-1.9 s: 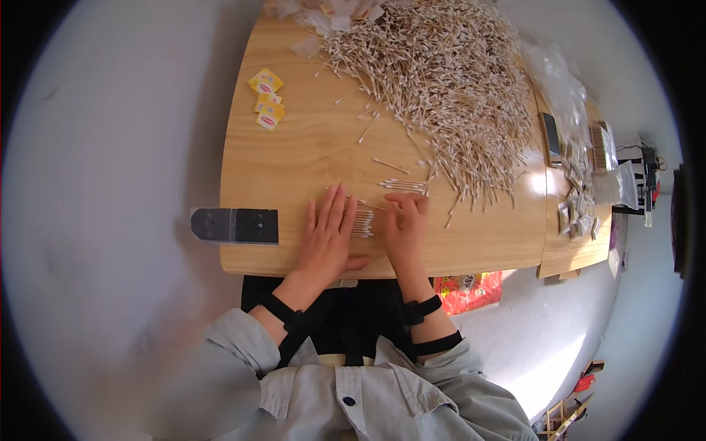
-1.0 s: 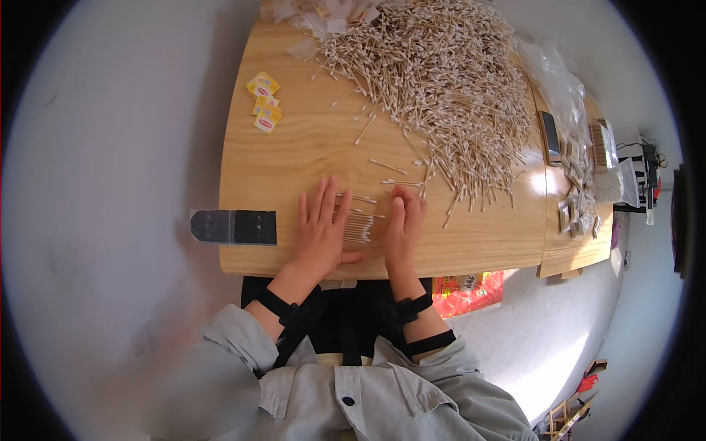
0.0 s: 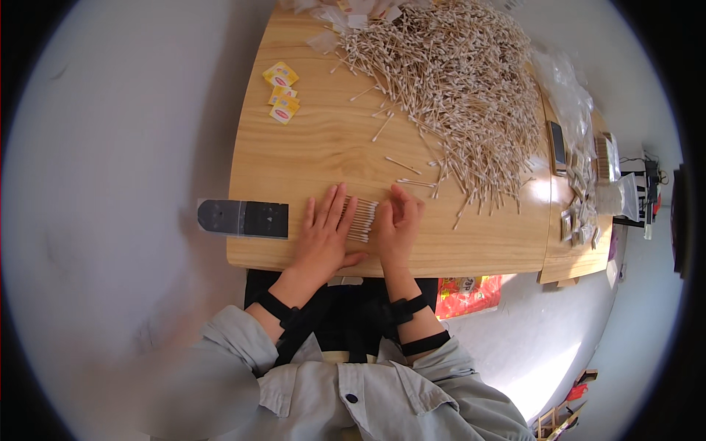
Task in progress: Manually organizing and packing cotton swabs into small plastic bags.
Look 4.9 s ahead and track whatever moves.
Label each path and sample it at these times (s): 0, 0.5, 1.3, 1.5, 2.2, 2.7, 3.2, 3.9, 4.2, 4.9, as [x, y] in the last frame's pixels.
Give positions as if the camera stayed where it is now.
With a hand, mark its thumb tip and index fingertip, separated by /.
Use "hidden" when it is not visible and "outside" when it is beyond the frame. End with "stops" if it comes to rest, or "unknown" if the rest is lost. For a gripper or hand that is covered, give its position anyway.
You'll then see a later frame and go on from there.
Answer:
row of cotton swabs: [356, 218] [355, 222] [338, 221] [324, 220] [290, 219] [271, 220] [272, 219] [262, 219] [257, 217] [245, 218]
left hand: [359, 254]/[355, 198] [358, 259]/[355, 200] [354, 260]/[337, 203] [341, 260]/[323, 203] [309, 256]/[280, 200] [256, 239]/[239, 219] [249, 226]/[242, 220] [244, 227]/[238, 228] [234, 214]/[223, 207] [227, 203]/[230, 204]
right hand: [386, 203]/[395, 186] [375, 200]/[378, 189] [365, 202]/[368, 177] [337, 200]/[339, 176] [350, 193]/[357, 163] [288, 193]/[285, 168] [289, 192]/[285, 168] [274, 196]/[270, 171] [268, 192]/[262, 169] [265, 209]/[271, 185]

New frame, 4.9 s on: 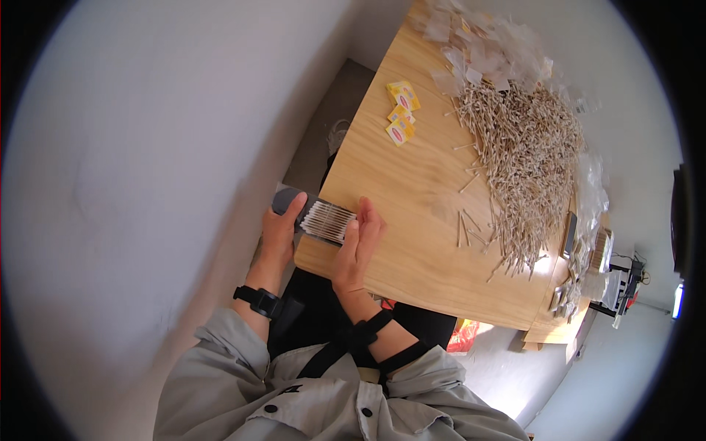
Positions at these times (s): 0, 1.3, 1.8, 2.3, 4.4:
yellow label card: [399, 132] [399, 132] [399, 132] [400, 134] [322, 225]
left hand: [303, 196]/[301, 197] [299, 235]/[299, 217] [296, 215]/[296, 210] [290, 211]/[291, 208] [300, 200]/[299, 200]
right hand: [356, 221]/[366, 199] [362, 220]/[371, 199] [388, 173]/[410, 155] [399, 143]/[415, 133] [336, 222]/[343, 204]

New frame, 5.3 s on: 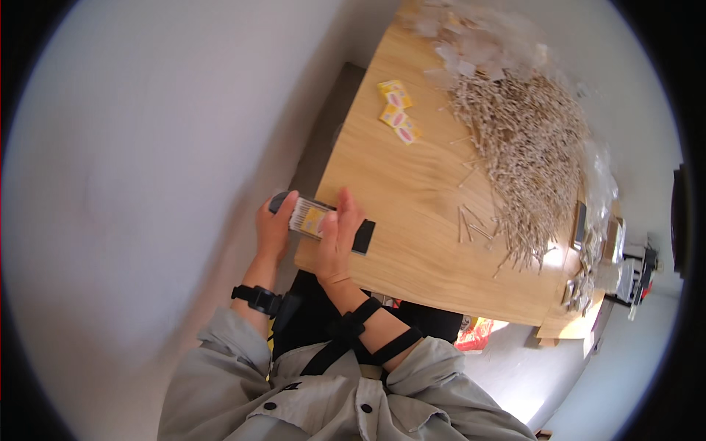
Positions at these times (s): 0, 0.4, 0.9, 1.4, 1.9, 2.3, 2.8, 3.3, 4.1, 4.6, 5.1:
left hand: [292, 193]/[295, 200] [270, 217]/[252, 201] [423, 276]/[434, 241] [423, 280]/[436, 243] stops
right hand: [334, 213]/[347, 190] [452, 234]/[479, 226] [473, 241]/[484, 234] [466, 224]/[474, 222] [453, 246]/[476, 237] [448, 247]/[456, 241] [467, 207]/[467, 195] [470, 317]/[464, 319] [455, 227]/[458, 217] [479, 236]/[486, 223] [470, 217]/[471, 212]

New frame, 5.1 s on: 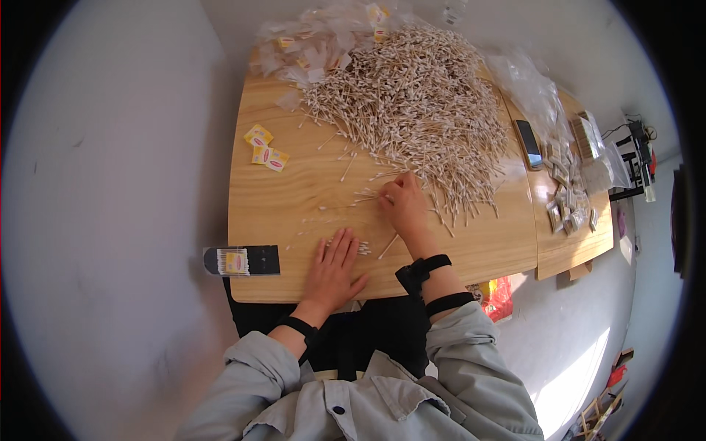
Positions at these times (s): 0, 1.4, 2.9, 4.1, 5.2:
right hand: [383, 199]/[381, 194] [346, 205]/[347, 204] [389, 219]/[390, 211] [371, 234]/[374, 217] [384, 225]/[376, 211]

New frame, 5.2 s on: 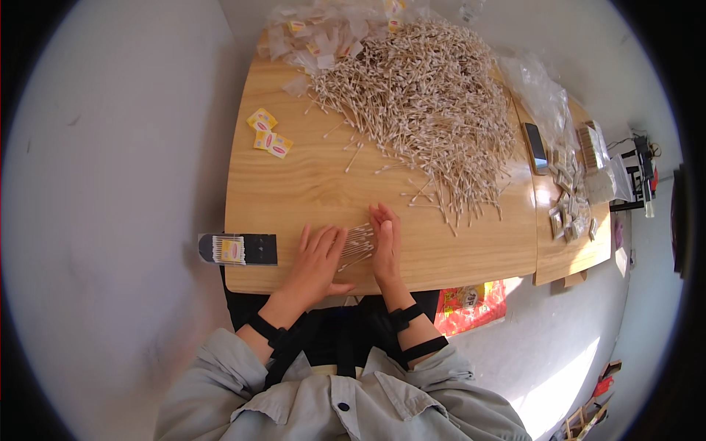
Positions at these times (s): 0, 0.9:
left hand: [348, 290]/[344, 231] [360, 271]/[338, 224]
right hand: [387, 220]/[380, 205] [370, 227]/[368, 210]

